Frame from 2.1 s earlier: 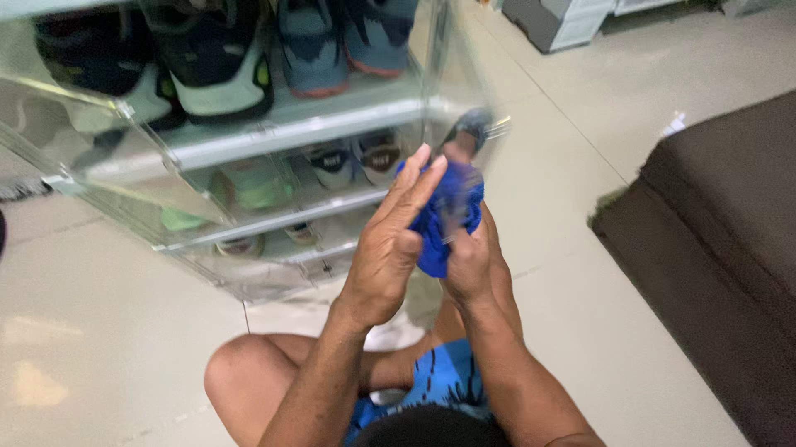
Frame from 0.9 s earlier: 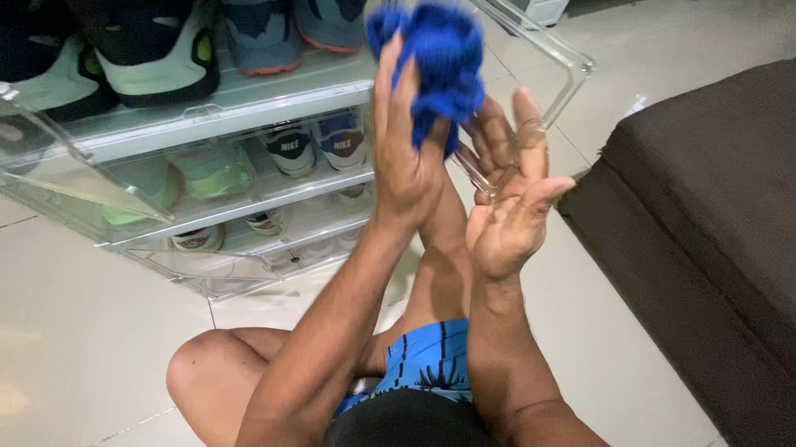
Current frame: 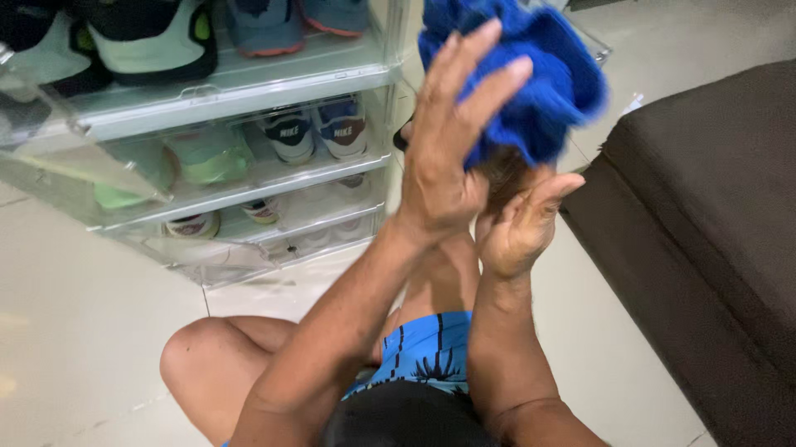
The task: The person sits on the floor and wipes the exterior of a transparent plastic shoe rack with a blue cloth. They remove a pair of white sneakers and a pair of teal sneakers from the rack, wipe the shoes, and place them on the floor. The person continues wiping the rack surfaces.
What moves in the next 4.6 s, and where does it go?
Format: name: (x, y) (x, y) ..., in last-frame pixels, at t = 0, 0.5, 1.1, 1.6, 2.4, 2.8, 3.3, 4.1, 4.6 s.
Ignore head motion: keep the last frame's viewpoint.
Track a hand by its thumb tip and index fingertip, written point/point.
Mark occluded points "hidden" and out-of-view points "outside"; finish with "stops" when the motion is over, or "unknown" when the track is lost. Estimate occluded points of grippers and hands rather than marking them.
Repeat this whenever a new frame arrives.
blue cloth: (529, 81) (347, 174) (233, 237) (239, 183) outside outside outside outside outside
clear plastic rack door: (516, 75) (410, 66) (299, 45) (288, 47) stops
clear plastic rack door: (68, 130) (68, 130) (68, 130) (68, 130) outside outside (16, 183) (8, 189) (22, 167)
left hand: (510, 146)/(501, 86) (312, 208)/(319, 153) (219, 274)/(204, 248) (240, 248)/(181, 191) outside outside outside outside outside
right hand: (585, 184)/(536, 104) (330, 251)/(370, 193) (251, 131)/(261, 62) (261, 184)/(264, 142) outside outside outside outside outside

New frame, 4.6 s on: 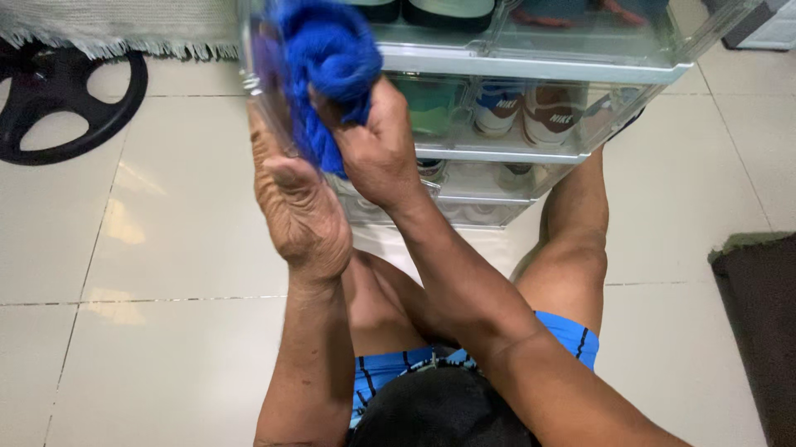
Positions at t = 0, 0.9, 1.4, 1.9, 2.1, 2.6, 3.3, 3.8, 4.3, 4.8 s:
blue cloth: (326, 72) (463, 139) (401, 22) (473, 12) (497, 8) (480, 32) (647, 57) (352, 76) (315, 104) (339, 117)
transparent plastic shoe rack: (473, 106) (473, 106) (473, 106) (473, 106) (473, 106) (473, 106) (473, 106) (473, 106) (493, 110) (485, 115)
clear plastic rack door: (271, 75) (348, 26) (348, 26) (348, 26) (348, 26) (348, 26) (348, 26) (348, 26) hidden hidden
left hand: (278, 173)/(272, 95) (444, 175)/(417, 110) (489, 25)/outside unknown
right hand: (318, 110)/(312, 98) (466, 195)/(479, 144) (497, 163)/(520, 107) (521, 165)/(542, 117) (530, 164)/(551, 121) (535, 164)/(553, 124) (617, 171)/(634, 139) (643, 163)/(696, 131) (594, 124)/(647, 107) (525, 140)/(630, 125)

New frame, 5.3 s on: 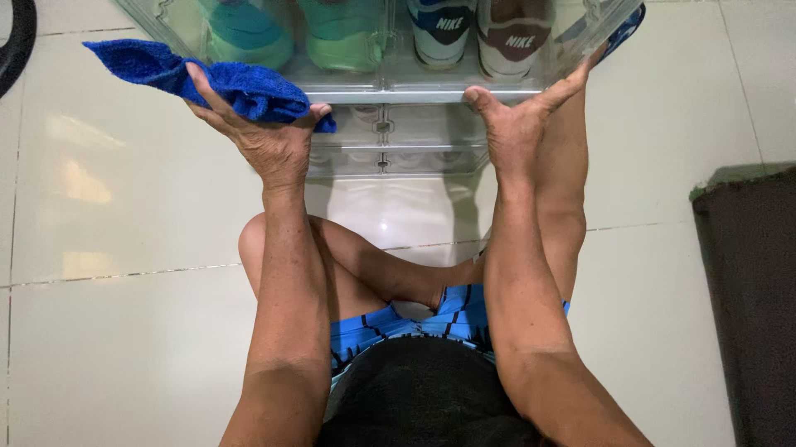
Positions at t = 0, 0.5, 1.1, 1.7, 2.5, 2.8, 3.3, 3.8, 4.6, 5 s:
blue cloth: (218, 84) (237, 90) (235, 73) (244, 64) (464, 77) (291, 53) (468, 51) (530, 35) (281, 52) (337, 45)
transparent plastic shoe rack: (386, 68) (390, 69) (390, 59) (394, 59) (395, 85) stops
left hand: (336, 108)/(194, 77) (345, 107)/(209, 80) (346, 97)/(218, 63) (348, 88)/(222, 55) (428, 93)/(451, 74) (295, 79)/(261, 19) (435, 62)/(453, 34) (494, 58)/(516, 16) (327, 46)/outside (291, 44)/(293, 7)
right hand: (465, 97)/(590, 61) (470, 87)/(589, 47) (475, 79)/(587, 40) (473, 63)/(587, 28) (467, 163)/(523, 129) (468, 171)/(498, 142) (481, 182)/(500, 157) (483, 194)/(489, 176) (436, 196)/(435, 183) (433, 199)/(434, 188)

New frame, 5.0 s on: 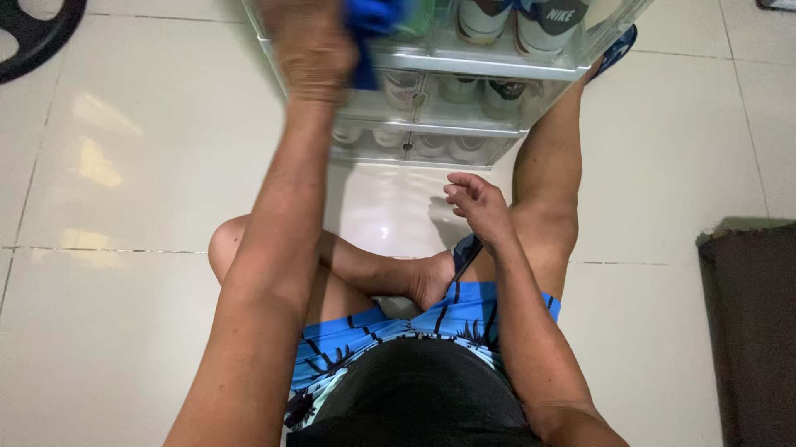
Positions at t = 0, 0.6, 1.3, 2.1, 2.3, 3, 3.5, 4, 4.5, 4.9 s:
blue cloth: (371, 31) (319, 54) (444, 66) (335, 73) (329, 70) (566, 68) (639, 22) outside outside (504, 49)
left hand: (329, 25)/outside (330, 78)/(279, 30) (421, 79)/(426, 38) (323, 80)/(298, 51) (335, 81)/(289, 52) (463, 102)/(465, 49) (433, 97)/(426, 24) (444, 114)/(427, 39) (439, 120)/(419, 49) (412, 121)/(384, 54)
right hand: (446, 188)/(447, 178) (427, 185)/(423, 172) (466, 144)/(459, 130) (486, 169)/(477, 159) (480, 171)/(471, 162) (553, 71)/(568, 60) (587, 16)/outside outside (591, 0)/outside (492, 74)/(492, 48)

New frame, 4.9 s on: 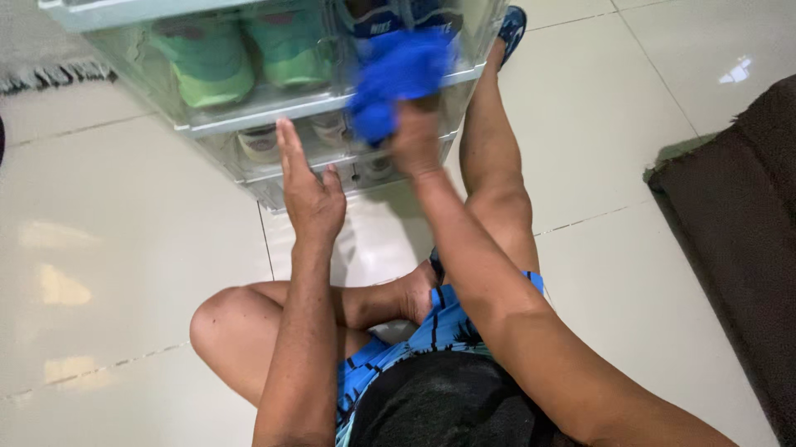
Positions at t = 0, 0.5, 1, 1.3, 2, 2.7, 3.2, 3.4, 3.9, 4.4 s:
blue cloth: (398, 79) (376, 107) (386, 103) (385, 98) (369, 108) (178, 175) (153, 71) (116, 41) outside outside
left hand: (331, 166)/(283, 115) (317, 142)/(304, 85) (314, 151)/(292, 116) (328, 157)/(306, 125) (350, 162)/(338, 137) (174, 194)/(160, 175) (162, 94)/(157, 77) (146, 76)/(123, 48) (91, 6)/outside outside
right hand: (395, 103)/(387, 81) (399, 123)/(401, 91) (379, 111)/(403, 73) (360, 118)/(393, 74) (371, 131)/(370, 86) (212, 217)/(166, 157) (157, 122)/(142, 102) (143, 99)/(130, 83) (45, 52)/outside (58, 69)/outside

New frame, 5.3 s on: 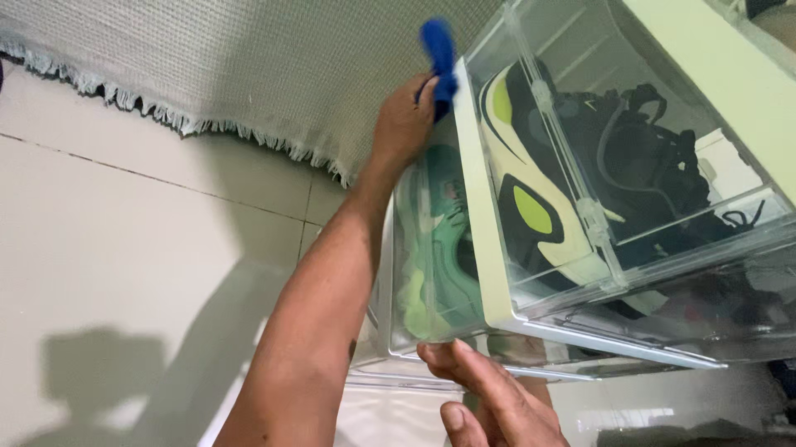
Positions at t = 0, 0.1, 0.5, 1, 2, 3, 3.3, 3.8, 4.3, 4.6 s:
blue cloth: (439, 65) (420, 100) (437, 200) (409, 269) (387, 238) (405, 127) (460, 162) (413, 231) (416, 260) (373, 262)
left hand: (433, 83)/(433, 75) (419, 108)/(415, 104) (428, 225)/(427, 199) (409, 287)/(408, 264) (384, 259)/(381, 239) (408, 141)/(407, 128) (429, 173)/(435, 147) (411, 266)/(408, 239) (395, 280)/(392, 238) (369, 264)/(373, 242)
right hand: (456, 394)/(463, 343) (448, 394)/(455, 341) (425, 408)/(436, 358) (438, 391)/(450, 348) (465, 405)/(470, 382) (449, 382)/(448, 368) (454, 394)/(447, 379) (444, 404)/(442, 399) (460, 411)/(459, 405) (464, 412)/(460, 404)

